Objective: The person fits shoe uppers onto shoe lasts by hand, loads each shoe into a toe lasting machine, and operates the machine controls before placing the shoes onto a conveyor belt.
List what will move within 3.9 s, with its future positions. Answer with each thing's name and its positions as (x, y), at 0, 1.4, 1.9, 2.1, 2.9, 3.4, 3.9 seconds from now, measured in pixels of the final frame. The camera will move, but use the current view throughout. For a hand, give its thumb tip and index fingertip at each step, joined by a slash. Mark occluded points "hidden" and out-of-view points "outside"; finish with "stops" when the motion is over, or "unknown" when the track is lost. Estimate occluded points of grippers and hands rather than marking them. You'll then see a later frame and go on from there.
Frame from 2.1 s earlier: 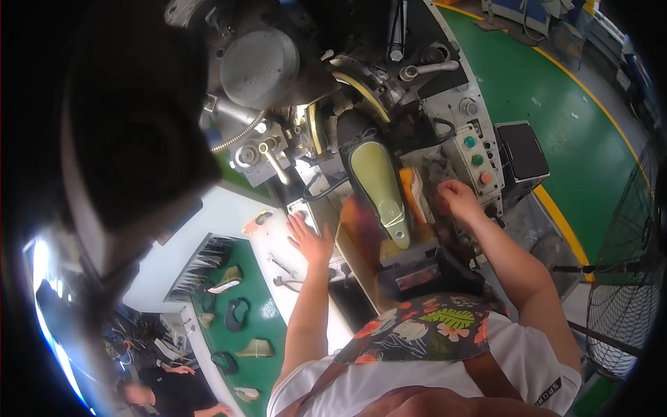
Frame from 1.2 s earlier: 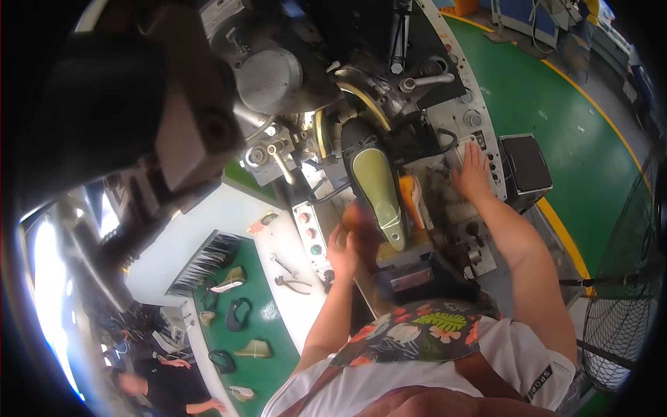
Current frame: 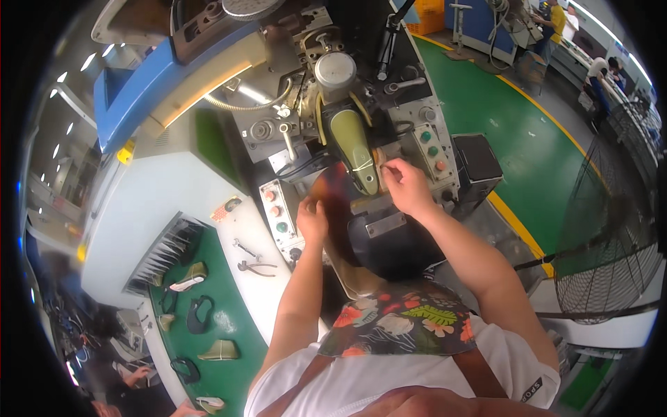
green last with black upper: (351, 144) (351, 144) (351, 144) (351, 144) (354, 148) (367, 206) (345, 292)
left hand: (320, 202)/(310, 199) (374, 173)/(324, 156) (375, 182)/(323, 162) (377, 182)/(324, 161) (379, 179)/(330, 160) (345, 216)/(364, 199) (332, 272)/(339, 256)
right hand: (385, 170)/(386, 166) (379, 182)/(376, 177) (385, 194)/(377, 182) (386, 195)/(378, 183) (387, 179)/(381, 174) (404, 155)/(379, 163) (342, 255)/(321, 261)

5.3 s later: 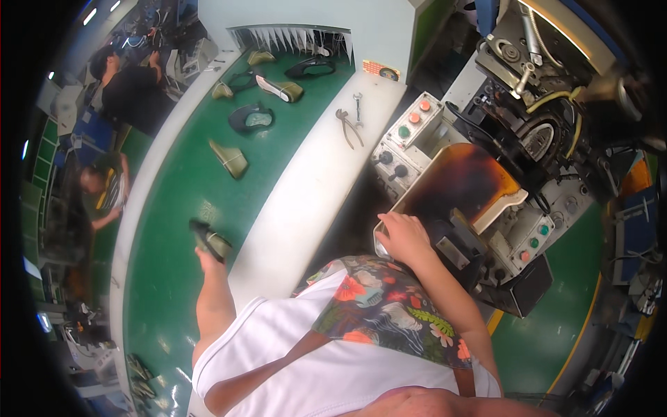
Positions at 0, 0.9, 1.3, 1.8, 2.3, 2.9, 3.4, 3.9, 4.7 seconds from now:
green last with black upper: (211, 241) (178, 258) stops
black slingback shoe upper: (250, 118) (245, 122) (259, 126) (337, 170) (345, 184) (363, 215) (382, 247) (378, 232) (340, 178)
green shoe last: (229, 158) (229, 158) (229, 158) (227, 166) (235, 176) (329, 161) (385, 201) (306, 174) (377, 206)
left hand: (196, 242)/(210, 239) (243, 120)/(248, 128) (258, 139)/(260, 138) (216, 150)/(205, 155) (229, 163)/(234, 166) (280, 138)/(321, 93) (372, 176)/(391, 128) (284, 139)/(275, 121) (318, 142)/(335, 125)
right hand: (380, 235)/(382, 218) (371, 232)/(378, 225) (323, 190)/(334, 168) (333, 198)/(339, 198) (349, 199)/(356, 184) (342, 226)/(364, 183) (379, 255)/(396, 227) (383, 250)/(391, 235) (415, 214)/(392, 207)

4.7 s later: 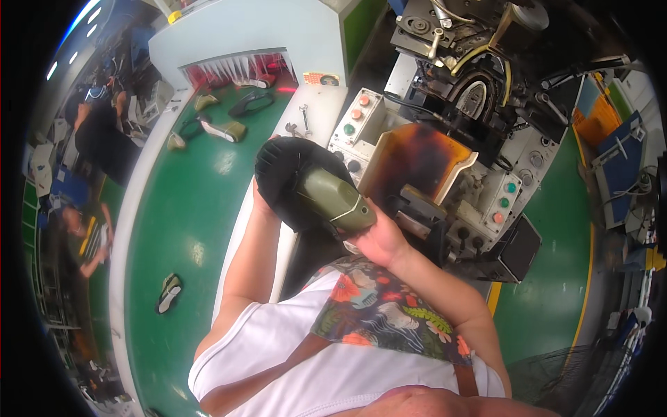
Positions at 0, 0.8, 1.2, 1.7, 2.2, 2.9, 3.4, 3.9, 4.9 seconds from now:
black slingback shoe upper: (292, 179) (310, 166) (312, 177) (335, 170) (398, 167) (453, 237) (421, 176) (421, 173) (462, 122)
green shoe last: (331, 198) (339, 190) (329, 191) (346, 212) (395, 230) (430, 267) (415, 235) (418, 236) (466, 163)
left hand: (267, 151)/(280, 134) (280, 142)/(286, 146) (287, 151)/(291, 154) (317, 136)/(320, 140) (406, 122)/(408, 125) (474, 184)/(476, 178) (432, 145)/(427, 146) (423, 140)/(422, 143) (446, 120)/(442, 130)
right hand: (368, 198)/(345, 196) (375, 198)/(359, 185) (363, 206)/(352, 193) (361, 207)/(360, 188) (409, 178)/(405, 156) (472, 211)/(453, 184) (419, 194)/(428, 177) (426, 192)/(425, 181) (474, 131)/(463, 132)

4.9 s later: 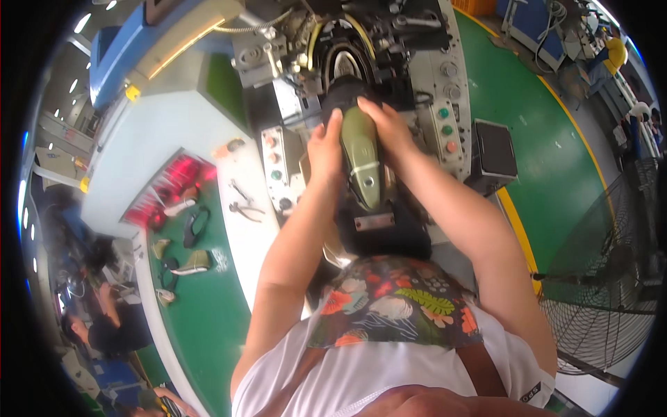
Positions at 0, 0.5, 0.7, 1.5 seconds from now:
black slingback shoe upper: (348, 101) (344, 67) stops
green shoe last: (362, 151) (358, 118) stops
left hand: (333, 112)/(339, 119) (334, 82)/(338, 90) (337, 80)/(341, 88) (332, 79)/(337, 92)
right hand: (363, 100)/(357, 108) (361, 69)/(357, 84) stops

